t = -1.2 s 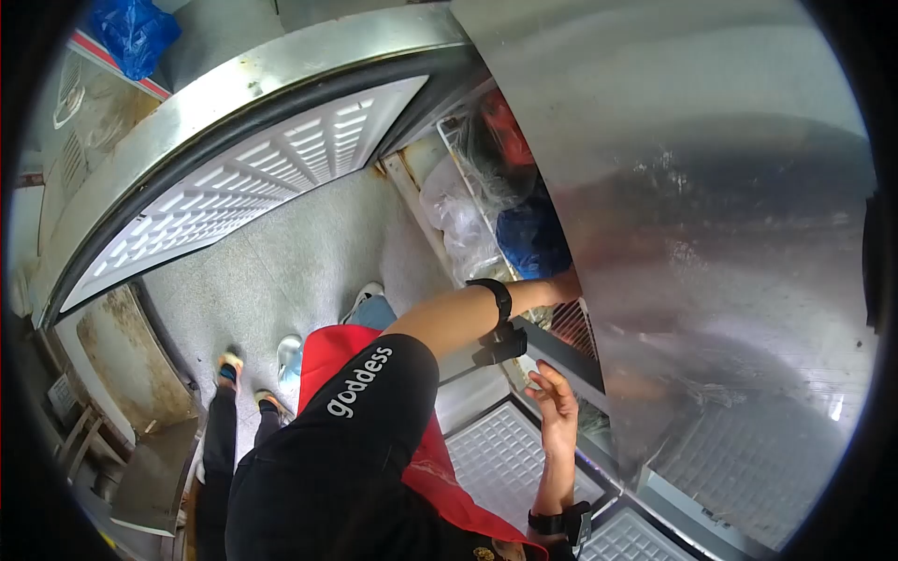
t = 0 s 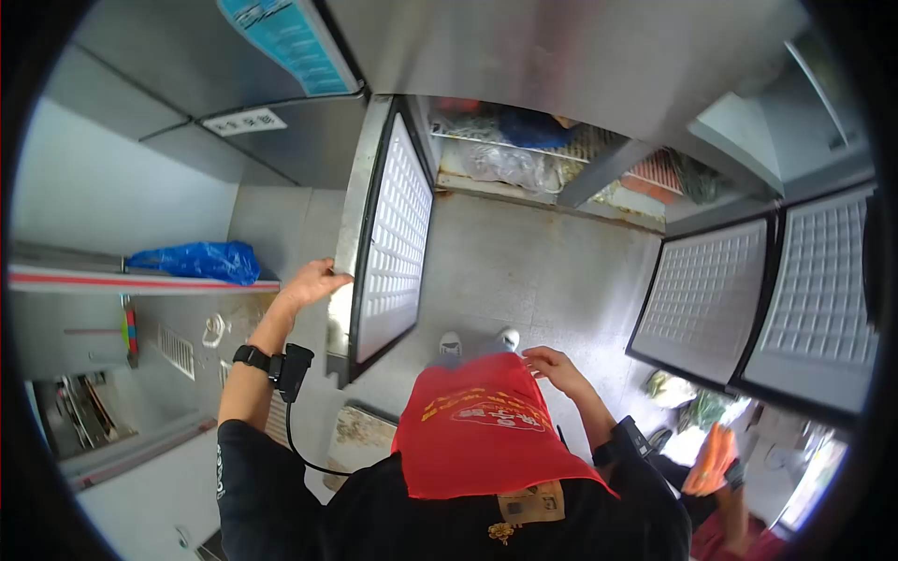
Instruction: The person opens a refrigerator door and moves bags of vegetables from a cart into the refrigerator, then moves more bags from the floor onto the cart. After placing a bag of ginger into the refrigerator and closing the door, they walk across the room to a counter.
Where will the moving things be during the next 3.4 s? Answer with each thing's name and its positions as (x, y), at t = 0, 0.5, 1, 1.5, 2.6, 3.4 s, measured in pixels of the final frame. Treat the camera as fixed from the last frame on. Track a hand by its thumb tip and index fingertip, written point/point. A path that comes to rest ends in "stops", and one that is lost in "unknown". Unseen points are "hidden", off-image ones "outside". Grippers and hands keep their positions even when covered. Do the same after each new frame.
stainless steel refrigerator door: (386, 238) (501, 195) (551, 181) (570, 175) stops
stainless steel refrigerator door: (704, 302) (704, 302) (704, 302) (680, 309) (684, 203) (684, 203)
stainless steel refrigerator door with blue sticker: (814, 299) (814, 299) (814, 299) (814, 299) (853, 278) (808, 78)
left hand: (351, 277)/(339, 273) (550, 207)/(528, 232) (651, 265)/(645, 261) (704, 413)/(712, 413) (660, 169)/(662, 162) (748, 146)/(762, 141)
right hand: (533, 359)/(525, 352) (598, 434)/(596, 423) (616, 434)/(616, 425) (607, 483)/(610, 475) (745, 369)/(759, 360) (700, 368)/(704, 358)

